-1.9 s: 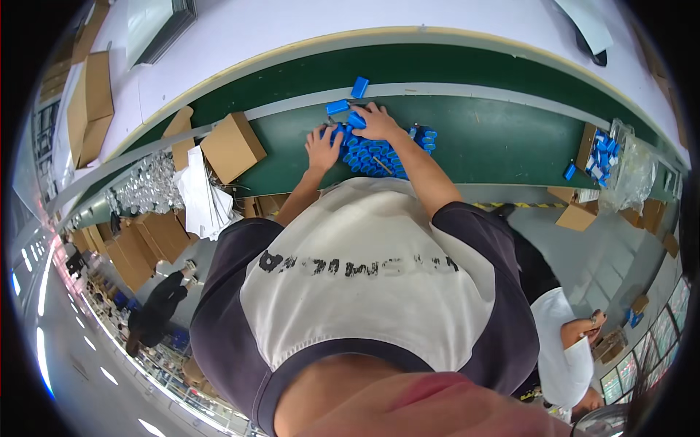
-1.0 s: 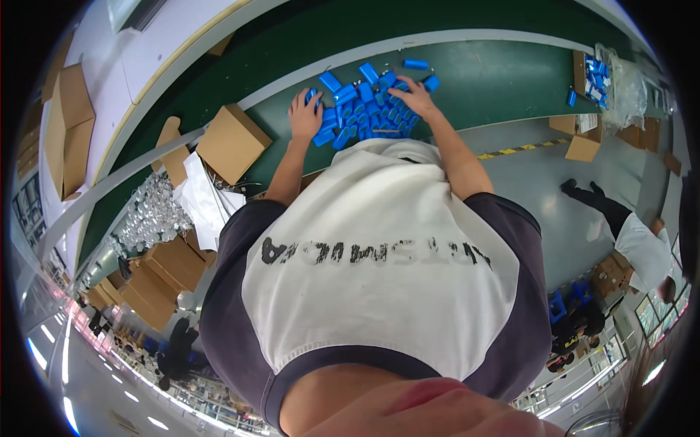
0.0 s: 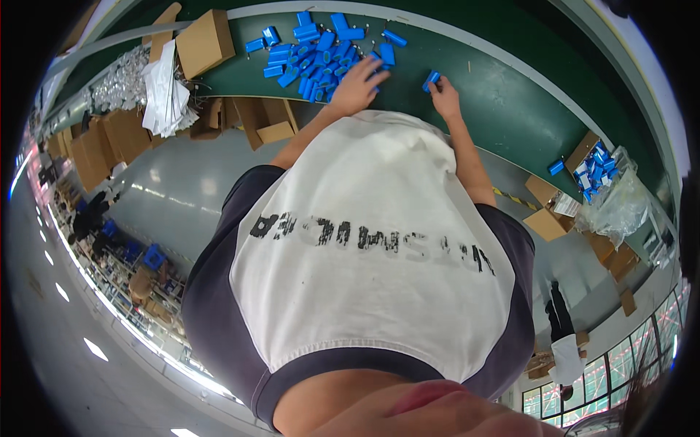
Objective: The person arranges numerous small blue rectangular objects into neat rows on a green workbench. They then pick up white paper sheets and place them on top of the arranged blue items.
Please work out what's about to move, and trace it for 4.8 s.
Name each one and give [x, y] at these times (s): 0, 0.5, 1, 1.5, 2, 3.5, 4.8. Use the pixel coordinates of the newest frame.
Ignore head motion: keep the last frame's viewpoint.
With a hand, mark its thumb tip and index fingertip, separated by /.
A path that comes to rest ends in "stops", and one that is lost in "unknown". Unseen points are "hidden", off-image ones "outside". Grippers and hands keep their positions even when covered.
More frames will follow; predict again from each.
blue battery pack: hidden hidden hidden hidden hidden [395, 64] [441, 57]
blue battery pack: hidden hidden hidden hidden hidden [422, 86] [449, 60]
blue battery pack: hidden hidden hidden hidden hidden [436, 90] [461, 63]
blue battery pack: hidden hidden hidden hidden hidden [447, 97] [471, 68]
blue battery pack: hidden hidden hidden hidden hidden [492, 110] [484, 71]
left hand: [375, 92]/[388, 74] [380, 87]/[383, 70] [423, 104]/[431, 84] [421, 110]/[414, 78] [416, 95]/[398, 80] [389, 75]/[390, 57] [428, 69]/[447, 51]
right hand: [427, 83]/[435, 75] [441, 81]/[441, 77] [444, 101]/[454, 89] [436, 107]/[447, 89] [424, 108]/[427, 82] [480, 112]/[496, 112] [463, 77]/[470, 55]

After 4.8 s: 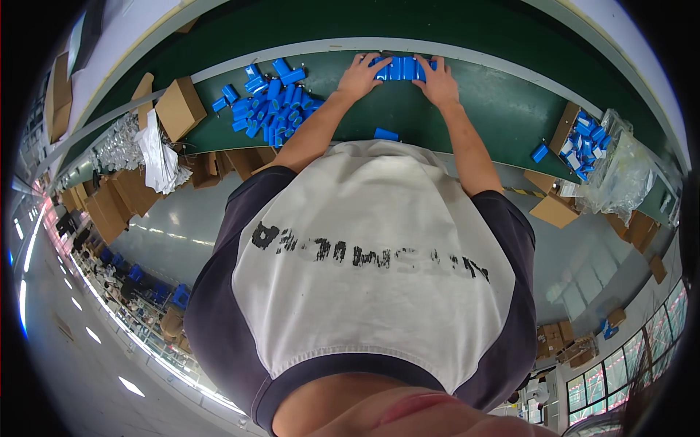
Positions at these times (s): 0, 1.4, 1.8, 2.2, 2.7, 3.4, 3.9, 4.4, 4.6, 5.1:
left hand: [379, 83]/[391, 59] [322, 127]/[297, 137] [372, 127]/[363, 124] [392, 117]/[377, 106] [361, 120]/[355, 103] [333, 129]/[307, 126] [379, 129]/[370, 104] [389, 138]/[401, 113] [391, 137]/[412, 118] [383, 130]/[401, 122]
right hand: [416, 81]/[416, 56] [336, 109]/[326, 94] [398, 115]/[400, 99] [432, 108]/[436, 99] [407, 129]/[409, 102] [342, 118]/[335, 105] [383, 91]/[384, 73] [429, 126]/[427, 91] [427, 123]/[420, 85] [430, 128]/[422, 91]

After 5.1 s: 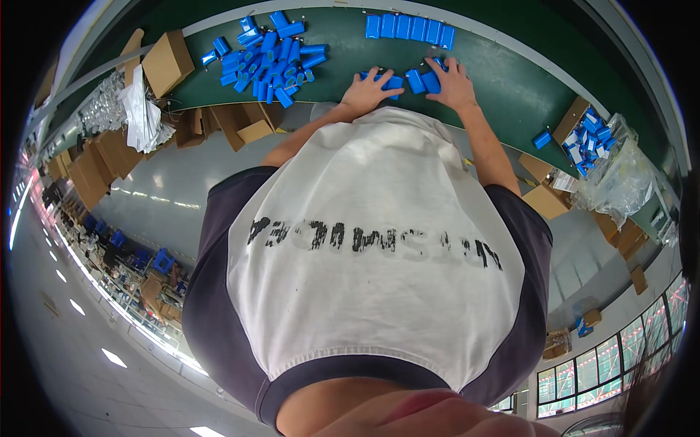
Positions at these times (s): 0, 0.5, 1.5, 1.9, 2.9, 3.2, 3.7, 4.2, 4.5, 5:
blue battery pack: [415, 81] [413, 81] [412, 89] [443, 74] [459, 49] [459, 49] [459, 49] [461, 48] [460, 46] [457, 42]
blue battery pack: [431, 82] [426, 89] [437, 81] [454, 81] [472, 55] [474, 50] stops
blue battery pack: hidden hidden hidden [464, 77] [483, 67] [484, 63] [488, 48] [489, 51] stops
blue battery pack: [392, 83] [392, 78] [355, 21] [359, 20] [362, 20] hidden hidden hidden [352, 21] [352, 21]
blue battery pack: hidden [377, 74] [341, 23] [343, 22] hidden hidden hidden [344, 28] [345, 26] [348, 23]
left hand: [382, 95]/[402, 89] [382, 93]/[403, 80] [347, 41]/[364, 20] [352, 42]/[365, 18] [366, 42]/[377, 15] [368, 38]/[376, 13] [366, 38]/[376, 9] [395, 47]/[411, 24] [342, 51]/[350, 16] [335, 35]/[343, 5]
right hand: [432, 98]/[429, 60] [425, 105]/[411, 70] [414, 101]/[419, 71] [444, 87]/[452, 61] [471, 70]/[491, 53] [486, 66]/[496, 52] [483, 50]/[494, 40] [449, 58]/[460, 34] [423, 42]/[436, 20] [352, 35]/[351, 9]

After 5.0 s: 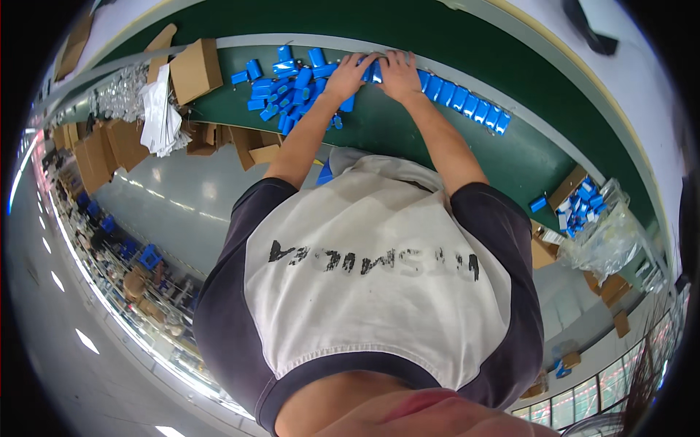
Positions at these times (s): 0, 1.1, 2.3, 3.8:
blue battery pack: hidden hidden [431, 141] [480, 141]
blue battery pack: hidden hidden [420, 142] [469, 137]
blue battery pack: hidden hidden [409, 132] [460, 132]
blue battery pack: hidden hidden [394, 144] [445, 127]
left hand: [364, 81]/[377, 54] [332, 124]/[312, 132] [399, 148]/[401, 118] [432, 133]/[456, 122]
right hand: [380, 85]/[383, 58] [321, 123]/[341, 102] [431, 146]/[444, 130] [456, 142]/[471, 122]

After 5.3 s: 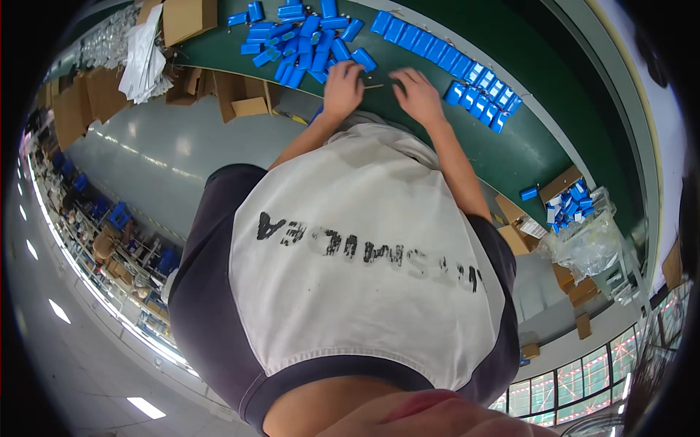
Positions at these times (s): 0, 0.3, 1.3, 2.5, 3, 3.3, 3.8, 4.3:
thin wooden stick: [374, 86] [374, 86] [374, 86] [374, 86] [374, 86] [393, 78] [422, 68] [428, 70]
left hand: [360, 81]/[363, 67] [363, 104]/[367, 81] [355, 99]/[352, 73] [389, 103]/[401, 79] [383, 99]/[392, 74] [396, 76]/[409, 55] [406, 87]/[414, 66] [401, 83]/[416, 61]
right hand: [395, 86]/[394, 76] [370, 71]/[374, 55] [402, 87]/[406, 62] [429, 91]/[437, 75] [414, 92]/[415, 92] [414, 94]/[414, 93] [424, 72]/[432, 70] [436, 74]/[441, 78]

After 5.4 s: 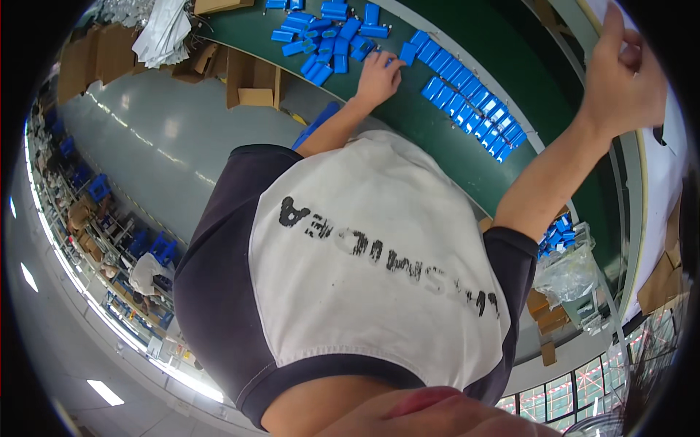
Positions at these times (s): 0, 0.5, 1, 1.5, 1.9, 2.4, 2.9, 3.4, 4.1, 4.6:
blue battery pack: [418, 42] [405, 53] [388, 55] [398, 87] hidden hidden hidden hidden hidden hidden
left hand: [396, 76]/[402, 65] [352, 74]/[348, 62] [354, 73]/[346, 58] [367, 87]/[363, 69] [391, 80]/[396, 62] [364, 71]/[366, 62] [355, 101]/[361, 90] [336, 87]/[312, 67] [402, 134]/[406, 99] [392, 135]/[413, 118]
right hand: [614, 23]/[620, 31] [390, 75]/[401, 54] [374, 74]/[382, 56] [389, 95]/[395, 69] [405, 85]/[407, 61] [389, 87]/[390, 68] [370, 107]/[371, 75] [378, 108]/[365, 95] [427, 149]/[430, 130] [412, 141]/[423, 119]

